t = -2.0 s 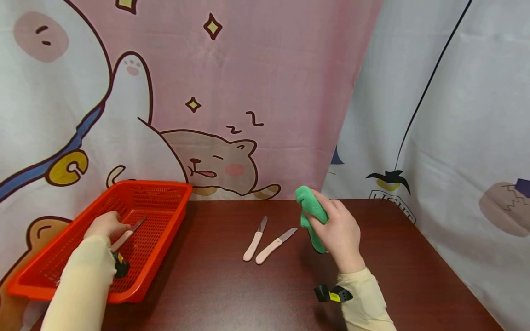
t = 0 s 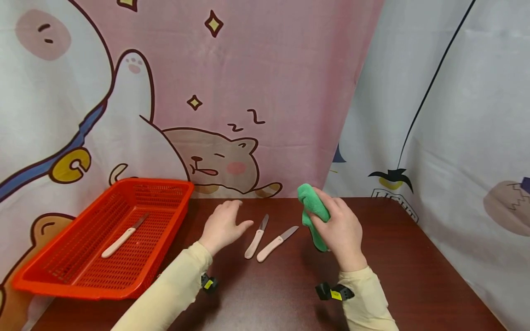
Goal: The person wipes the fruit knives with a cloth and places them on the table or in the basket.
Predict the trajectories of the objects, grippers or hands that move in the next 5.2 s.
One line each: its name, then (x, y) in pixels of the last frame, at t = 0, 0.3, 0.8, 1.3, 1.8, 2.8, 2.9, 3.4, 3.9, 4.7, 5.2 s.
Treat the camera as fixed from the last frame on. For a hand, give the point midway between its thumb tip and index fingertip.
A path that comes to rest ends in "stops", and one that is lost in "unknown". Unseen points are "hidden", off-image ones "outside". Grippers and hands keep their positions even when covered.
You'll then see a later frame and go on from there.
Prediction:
green cloth: (313, 211) (313, 210) (313, 210) (313, 210) (314, 211) (315, 209) (314, 209) (313, 207) (308, 208) (277, 221) (274, 223)
fruit knife with pale handle: (258, 236) (258, 236) (259, 236) (258, 236) (258, 233) (261, 214) (260, 209) (257, 200) (259, 209) (263, 225) (264, 228)
left hand: (252, 214) (262, 222) (267, 236) (265, 241) (261, 238) (262, 219) (263, 214) (264, 202) (267, 213) (273, 227) (272, 232)
right hand: (317, 202) (317, 202) (317, 202) (318, 202) (317, 202) (319, 201) (319, 201) (318, 200) (312, 201) (284, 219) (281, 223)

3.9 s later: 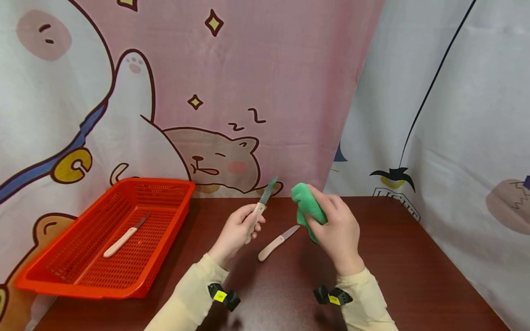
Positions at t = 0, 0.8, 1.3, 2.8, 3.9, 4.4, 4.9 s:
green cloth: (309, 208) (278, 221) (276, 223) (297, 212) (308, 207) (288, 215) (275, 224)
fruit knife with pale handle: (260, 209) (265, 224) (265, 228) (273, 229) (258, 222) stops
left hand: (268, 212) (274, 227) (273, 232) (279, 237) (267, 226) stops
right hand: (313, 200) (285, 219) (282, 222) (304, 210) (314, 203) (297, 212) (282, 222)

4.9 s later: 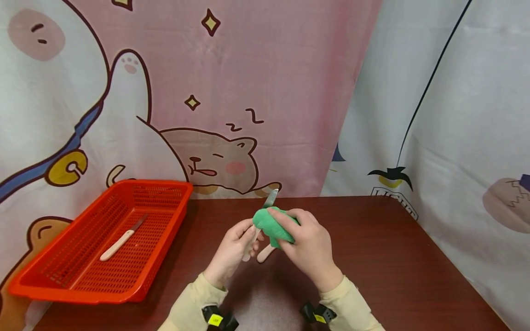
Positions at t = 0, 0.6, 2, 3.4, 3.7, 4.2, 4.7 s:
green cloth: (274, 225) (274, 225) (300, 209) (295, 213) (280, 221) (274, 225) (276, 224)
fruit knife with pale handle: (259, 225) (262, 229) (268, 231) (257, 223) (259, 224) (262, 227) (263, 228)
left hand: (267, 229) (271, 232) (275, 236) (265, 226) (267, 227) (269, 230) (271, 232)
right hand: (281, 223) (281, 224) (307, 208) (303, 210) (288, 219) (282, 223) (283, 222)

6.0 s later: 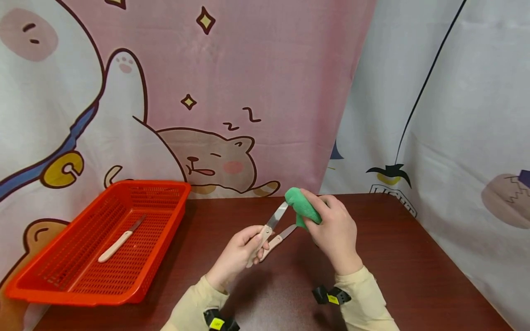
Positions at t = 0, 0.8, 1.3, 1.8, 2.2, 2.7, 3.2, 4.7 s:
green cloth: (302, 207) (312, 206) (311, 206) (308, 206) (301, 209) (273, 223) (271, 225) (305, 208)
fruit knife with pale handle: (267, 230) (252, 222) (244, 214) (238, 210) (244, 213) (252, 220) (255, 224) (259, 222)
left hand: (273, 236) (262, 225) (251, 219) (241, 212) (247, 214) (254, 221) (257, 226) (262, 224)
right hand: (310, 204) (318, 200) (317, 200) (314, 201) (307, 204) (281, 220) (278, 223) (311, 202)

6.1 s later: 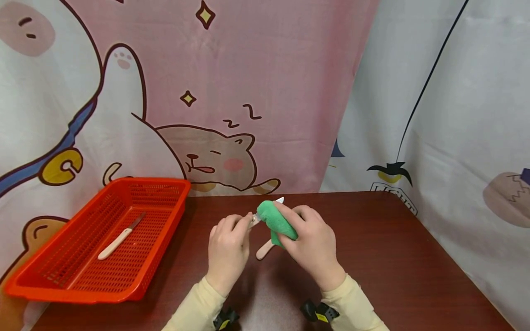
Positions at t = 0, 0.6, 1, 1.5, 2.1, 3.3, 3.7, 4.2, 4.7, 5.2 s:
green cloth: (277, 222) (268, 227) (274, 224) (291, 212) (299, 209) (303, 208) (283, 217) (270, 226) (270, 226) (283, 216)
right hand: (284, 218) (274, 225) (280, 220) (298, 208) (305, 205) (309, 202) (289, 213) (277, 223) (277, 222) (289, 213)

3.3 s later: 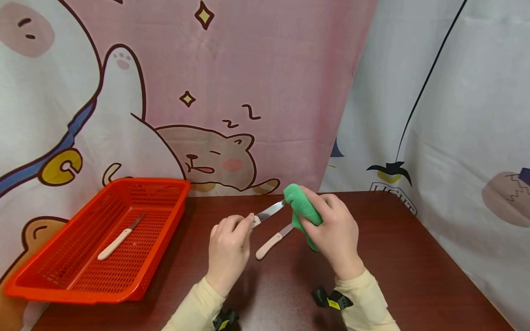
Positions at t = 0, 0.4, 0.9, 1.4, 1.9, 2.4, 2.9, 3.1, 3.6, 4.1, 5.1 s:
green cloth: (302, 208) (282, 217) (269, 226) (270, 226) (283, 216) (293, 210) (298, 209) (303, 208) stops
fruit knife with pale handle: (255, 221) (253, 221) (253, 221) (254, 222) (256, 223) (257, 223) (259, 223) (260, 224) (258, 223) (249, 226) (177, 188)
left hand: (259, 222) (258, 222) (257, 225) (259, 227) (260, 223) (261, 224) (262, 225) (262, 226) (262, 226) (252, 230) (178, 194)
right hand: (308, 202) (288, 213) (276, 223) (277, 222) (288, 213) (299, 207) (304, 204) (309, 203) (313, 203) stops

